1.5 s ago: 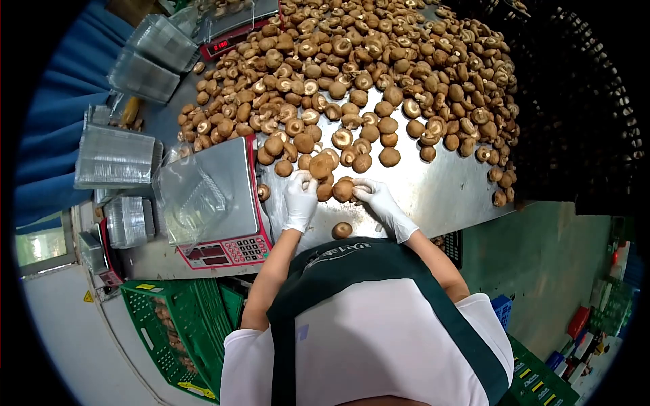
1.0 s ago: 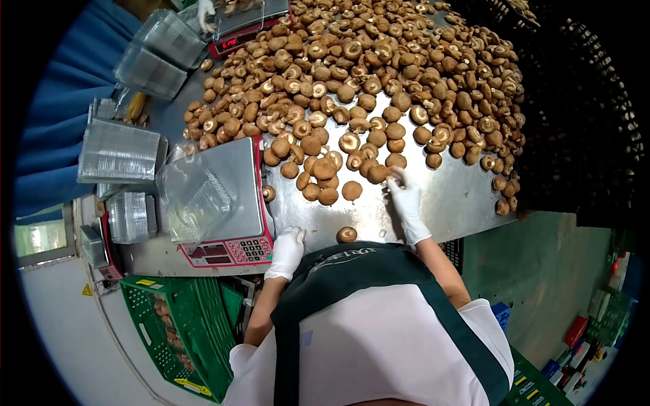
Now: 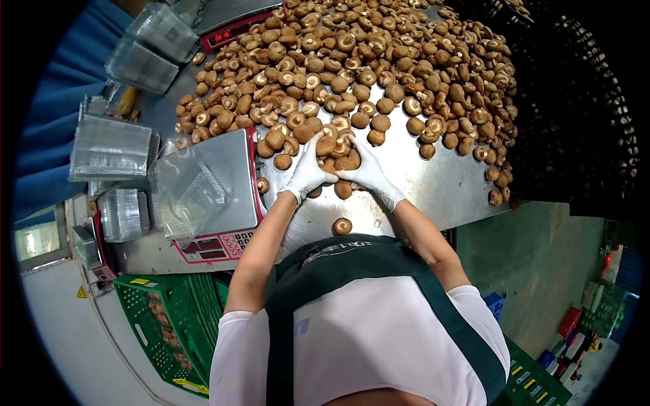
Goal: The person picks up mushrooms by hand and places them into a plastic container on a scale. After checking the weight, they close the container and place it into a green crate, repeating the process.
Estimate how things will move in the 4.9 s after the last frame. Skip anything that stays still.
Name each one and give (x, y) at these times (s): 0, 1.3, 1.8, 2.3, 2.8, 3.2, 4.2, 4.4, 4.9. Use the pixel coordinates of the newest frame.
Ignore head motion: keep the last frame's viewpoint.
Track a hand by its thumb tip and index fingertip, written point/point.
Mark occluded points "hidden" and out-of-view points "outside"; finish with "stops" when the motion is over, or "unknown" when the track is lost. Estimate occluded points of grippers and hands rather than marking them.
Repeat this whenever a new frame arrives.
handful of brown mushrooms: (337, 152) (186, 200) (198, 208) stops
small handful of brown mushrooms: hidden hidden hidden (296, 183) (279, 178) (177, 197) (178, 194) stops
brown mushroom: hidden hidden (162, 170) (162, 170) (160, 170) (161, 169) (149, 187) stops
left hand: (337, 179)/(323, 132) (185, 230)/(169, 189) (180, 191)/(168, 175) (177, 223)/(173, 216) (158, 183)/(145, 173) (162, 176)/(154, 164) (141, 220)/(134, 211) (170, 216)/(155, 201) (173, 222)/(162, 212)
right hand: (336, 175)/(346, 137) (194, 204)/(184, 182) (328, 215)/(356, 187) (296, 203)/(290, 166) (278, 188)/(276, 167) (191, 212)/(175, 185) (261, 170)/(257, 154) (239, 173)/(238, 155) (215, 173)/(211, 149)

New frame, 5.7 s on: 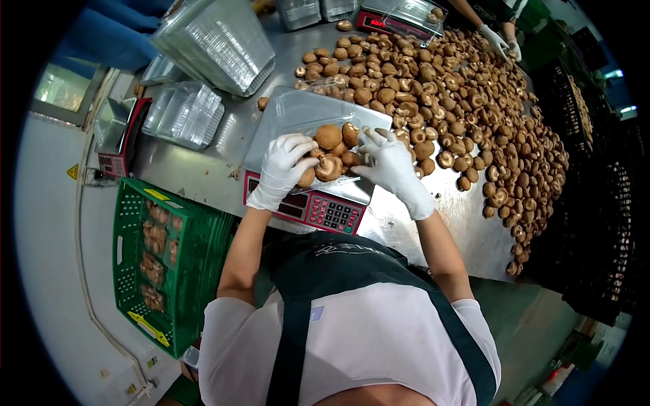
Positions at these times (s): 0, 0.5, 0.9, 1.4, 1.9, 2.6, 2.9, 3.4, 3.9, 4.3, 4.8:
clear plastic clamshell container: (330, 150) (326, 146) (330, 144) (334, 143) (336, 141) (330, 146) (326, 145) (326, 152) (322, 141) (324, 146) (330, 212)
handful of brown mushrooms: (329, 157) (329, 149) (332, 148) (337, 148) (337, 145) (327, 149) (327, 149) (327, 149) (321, 142) (323, 148) (327, 214)
small handful of brown mushrooms: (329, 137) (332, 134) (333, 134) (339, 132) (337, 134) (332, 130) (332, 130) (332, 130) (320, 122) (331, 128) (334, 193)
brown mushroom: (352, 159) (414, 211) (453, 289) hidden hidden hidden hidden hidden hidden hidden hidden
left hand: (313, 159)/(314, 148) (326, 173)/(328, 136) (327, 169)/(330, 133) (322, 163)/(318, 134) (329, 165)/(325, 139) (248, 122)/(242, 110) (263, 100)/(261, 97) (291, 174)/(280, 155) (299, 178)/(298, 179) (300, 184)/(297, 180) (288, 196)/(287, 183)
right hand: (355, 168)/(362, 152) (418, 216)/(418, 203) (457, 279)/(460, 280) (422, 163)/(427, 145) (430, 148)/(437, 139) (422, 163)/(428, 146) (428, 177)/(431, 164) (394, 144)/(396, 133) (375, 137)/(370, 134) (373, 158)/(374, 153) (382, 185)/(381, 183)

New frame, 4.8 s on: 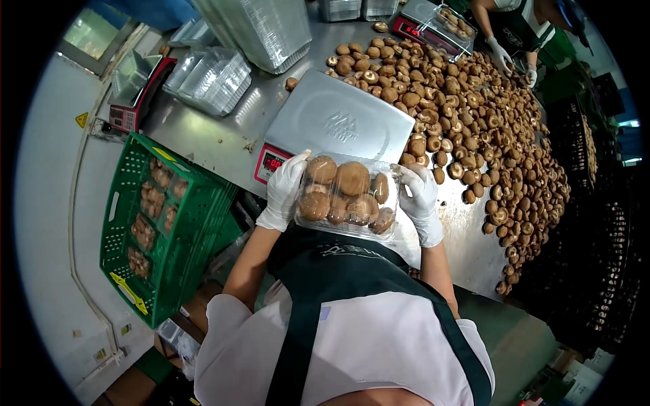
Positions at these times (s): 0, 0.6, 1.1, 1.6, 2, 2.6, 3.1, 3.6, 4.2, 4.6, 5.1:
clear plastic clamshell container: (347, 195) (265, 185) (130, 230) (131, 229) (123, 232) hidden hidden hidden hidden hidden hidden
clear plastic clamshell container: hidden hidden hidden hidden hidden (211, 78) (172, 42) (331, 119) (325, 127) stops
handful of brown mushrooms: (347, 195) (256, 187) (132, 232) (129, 228) (123, 232) hidden hidden hidden hidden hidden hidden
handful of brown mushrooms: hidden hidden hidden hidden hidden hidden (415, 161) (415, 161) (425, 162) (447, 149) (443, 143)
left hand: (307, 174)/(308, 161) (272, 196)/(262, 160) (132, 237)/(141, 232) (145, 217)/(137, 220) (214, 89)/(209, 78) (208, 71)/(205, 82) (188, 86)/(186, 77) (344, 169)/(353, 146) (426, 150)/(419, 152) (443, 129)/(441, 139) (449, 115)/(442, 130)
right hand: (400, 179)/(400, 176) (311, 194)/(309, 178) (254, 219)/(249, 213) (274, 205)/(274, 198) (297, 210)/(300, 205) (347, 227)/(346, 225) (392, 227)/(390, 223) (485, 226)/(490, 225) (490, 184)/(488, 177) (482, 152)/(473, 139) (451, 131)/(463, 119)

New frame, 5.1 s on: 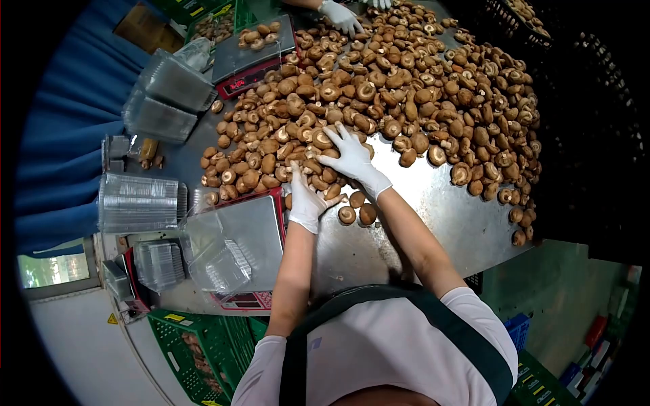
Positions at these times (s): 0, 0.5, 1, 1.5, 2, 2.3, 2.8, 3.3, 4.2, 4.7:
handful of brown mushrooms: (325, 175) (317, 182) (261, 217) (194, 275) (196, 284) (192, 285) (191, 287) (198, 288) stops
brown mushroom with pale underside: hidden hidden hidden hidden (192, 276) (180, 278) (204, 245) (382, 259) hidden hidden
left hand: (292, 159)/(315, 162) (299, 175)/(327, 172) (246, 225)/(253, 206) (198, 275)/(188, 264) (210, 292)/(198, 280) (198, 287)/(189, 277) (200, 285)/(194, 273) (198, 278)/(194, 268) (188, 272)/(180, 262) (204, 253)/(189, 248)
right hand: (318, 161)/(326, 129) (319, 186)/(322, 159) (278, 226)/(280, 193) (208, 278)/(205, 249) (216, 279)/(218, 262) (202, 269)/(198, 256) (205, 245)/(203, 229) (387, 259)/(389, 246) (391, 238)/(388, 232) (240, 297)/(231, 275)

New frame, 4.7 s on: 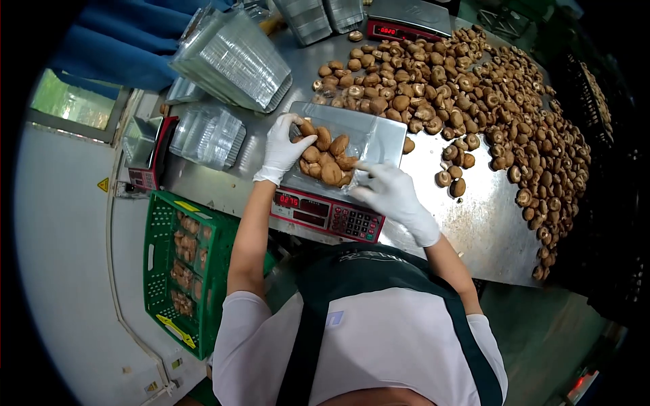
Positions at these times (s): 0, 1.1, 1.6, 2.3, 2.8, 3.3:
clear plastic clamshell container: (330, 150) (334, 153) (325, 152) (324, 153) (330, 153) (348, 147)
handful of brown mushrooms: (326, 155) (321, 153) (314, 151) (312, 153) (337, 156) (378, 157)
brown mushroom: hidden (346, 157) (341, 162) (356, 148) (442, 197) (489, 287)
left hand: (313, 137)/(299, 124) (310, 154)/(312, 137) (299, 143)/(297, 130) (287, 148)/(286, 130) (315, 156)/(315, 127) (355, 163)/(343, 135)
right hand: (353, 192)/(358, 166) (376, 153)/(374, 141) (337, 174)/(338, 158) (351, 151)/(340, 128) (443, 200)/(441, 188) (510, 286)/(516, 294)

